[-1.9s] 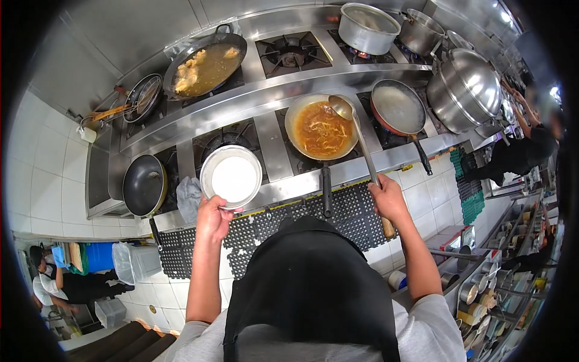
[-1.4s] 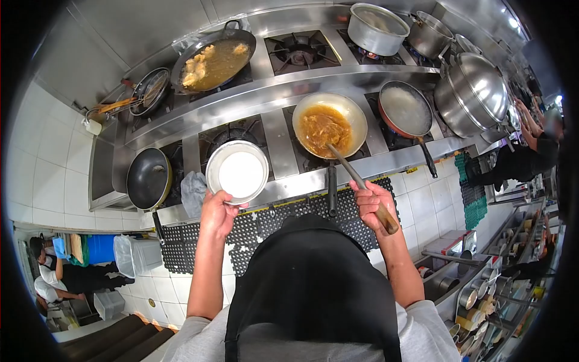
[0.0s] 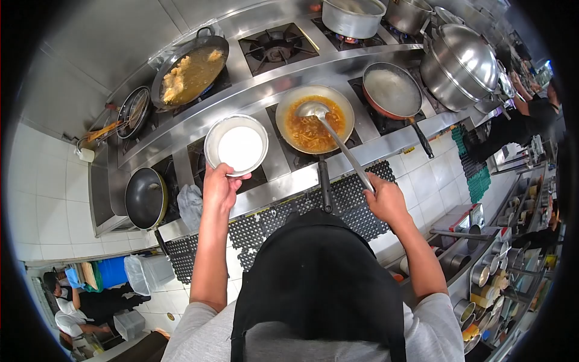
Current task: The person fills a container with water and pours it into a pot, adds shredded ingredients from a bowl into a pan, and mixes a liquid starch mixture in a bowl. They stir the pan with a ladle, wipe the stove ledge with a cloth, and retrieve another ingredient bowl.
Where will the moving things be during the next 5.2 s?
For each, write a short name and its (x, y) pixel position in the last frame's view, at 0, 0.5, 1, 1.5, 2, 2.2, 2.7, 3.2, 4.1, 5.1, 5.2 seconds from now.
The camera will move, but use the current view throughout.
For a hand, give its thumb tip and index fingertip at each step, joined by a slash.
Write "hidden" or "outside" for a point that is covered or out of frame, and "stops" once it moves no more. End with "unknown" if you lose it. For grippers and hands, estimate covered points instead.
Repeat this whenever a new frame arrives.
metal bowl of white starch slurry: (236, 145) (232, 143) (165, 205) (163, 245) (177, 210) (181, 200) (191, 184) (190, 191) (236, 150) (267, 132) (270, 131)
gray wiping cloth: (189, 205) (189, 205) (187, 205) (185, 204) (246, 126) (271, 188) (278, 72) (215, 105) (357, 101) (347, 156) (379, 143)
left hand: (229, 168)/(225, 151) (226, 167)/(223, 149) (167, 228)/(166, 214) (166, 261)/(163, 255) (174, 227)/(174, 219) (176, 217)/(177, 208) (185, 202)/(185, 193) (187, 207)/(186, 199) (229, 165)/(229, 158) (266, 145)/(259, 137) (268, 144)/(261, 136)
right hand: (368, 192)/(369, 176) (370, 185)/(372, 168) (274, 181)/(267, 158) (197, 213)/(191, 209) (254, 130)/(251, 125) (278, 192)/(277, 185) (290, 71)/(288, 62) (223, 113)/(219, 110) (351, 93)/(356, 105) (352, 168)/(350, 165) (383, 150)/(383, 148)

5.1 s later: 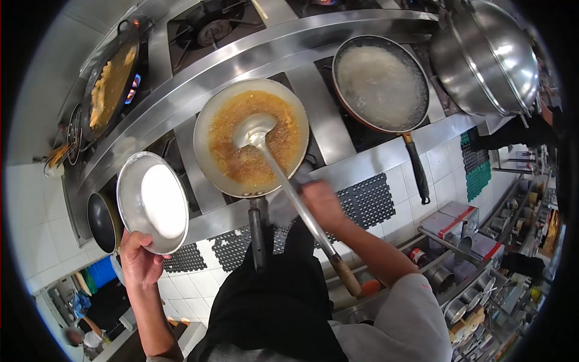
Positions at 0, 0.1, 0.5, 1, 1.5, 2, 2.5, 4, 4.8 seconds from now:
metal bowl of white starch slurry: (153, 203) (156, 201) (156, 196) (123, 201) (122, 201) (123, 197) (103, 246) (286, 324) (434, 335)
gray wiping cloth: (294, 195) (348, 172) (332, 145) (311, 94) (226, 53) (297, 50) (178, 116) hidden hidden
left hand: (147, 234)/(147, 210) (150, 231)/(150, 207) (155, 231)/(159, 204) (139, 233)/(142, 206) (132, 233)/(133, 211) (134, 233)/(137, 211) (124, 269)/(123, 252) (239, 284)/(256, 260) (427, 322)/(432, 315)
right hand: (305, 205)/(303, 200) (355, 178)/(356, 174) (338, 158)/(330, 137) (339, 99)/(325, 80) (244, 53)/(232, 49) (284, 53)/(304, 53) (177, 124)/(183, 113) (311, 354)/(323, 339) outside

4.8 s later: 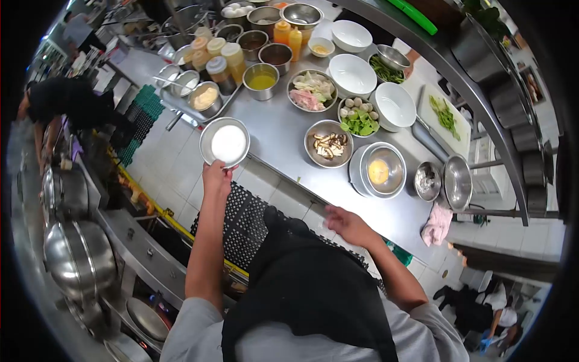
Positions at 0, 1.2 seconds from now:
metal bowl of white starch slurry: (224, 142) (232, 127)
metal bowl of sliced mushrooms: (328, 144) (295, 186)
left hand: (223, 163)/(218, 153) (288, 204)/(278, 195)
right hand: (328, 220)/(327, 210) (326, 258)/(327, 247)

